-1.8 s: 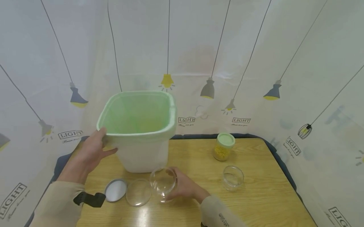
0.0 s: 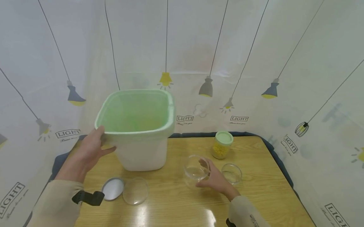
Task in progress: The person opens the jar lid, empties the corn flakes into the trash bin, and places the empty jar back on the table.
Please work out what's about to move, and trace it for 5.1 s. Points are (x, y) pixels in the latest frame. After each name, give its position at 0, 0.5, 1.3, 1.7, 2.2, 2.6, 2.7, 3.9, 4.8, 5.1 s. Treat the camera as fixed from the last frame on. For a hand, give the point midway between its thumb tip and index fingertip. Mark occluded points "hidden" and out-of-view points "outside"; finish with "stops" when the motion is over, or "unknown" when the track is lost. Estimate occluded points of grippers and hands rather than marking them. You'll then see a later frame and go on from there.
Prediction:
small jar of corn flakes with green lid: (221, 148) (221, 148) (221, 148) (221, 148) (221, 148) (221, 148) (221, 147) (221, 148) (216, 141) (214, 139)
light green screw lid: (224, 137) (224, 137) (224, 137) (224, 137) (224, 138) (224, 138) (225, 138) (224, 138) (219, 130) (216, 128)
right hand: (198, 167) (200, 170) (206, 162) (218, 142) (225, 144) (222, 145) (223, 145) (220, 142) (214, 134) (211, 133)

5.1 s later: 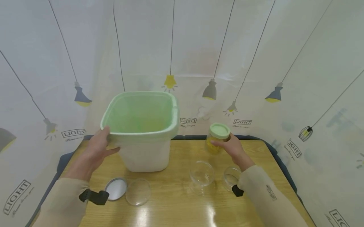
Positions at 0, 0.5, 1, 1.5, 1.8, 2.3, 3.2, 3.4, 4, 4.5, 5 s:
small jar of corn flakes with green lid: (217, 141) (208, 143) (192, 157) (181, 170) (178, 175) (175, 183) (175, 191) (176, 192) (178, 193) stops
light green screw lid: (220, 131) (211, 131) (193, 145) (182, 159) (178, 165) (175, 173) (175, 182) (176, 184) (178, 185) (179, 184) (179, 181)
left hand: (118, 125) (119, 124) (117, 123) (115, 122) (111, 127) (128, 163) (180, 184) (182, 187) (187, 190) (187, 187) (189, 181)
right hand: (214, 135) (206, 137) (191, 152) (181, 164) (178, 169) (175, 176) (175, 183) (175, 183) (176, 184) (177, 182) (178, 180)

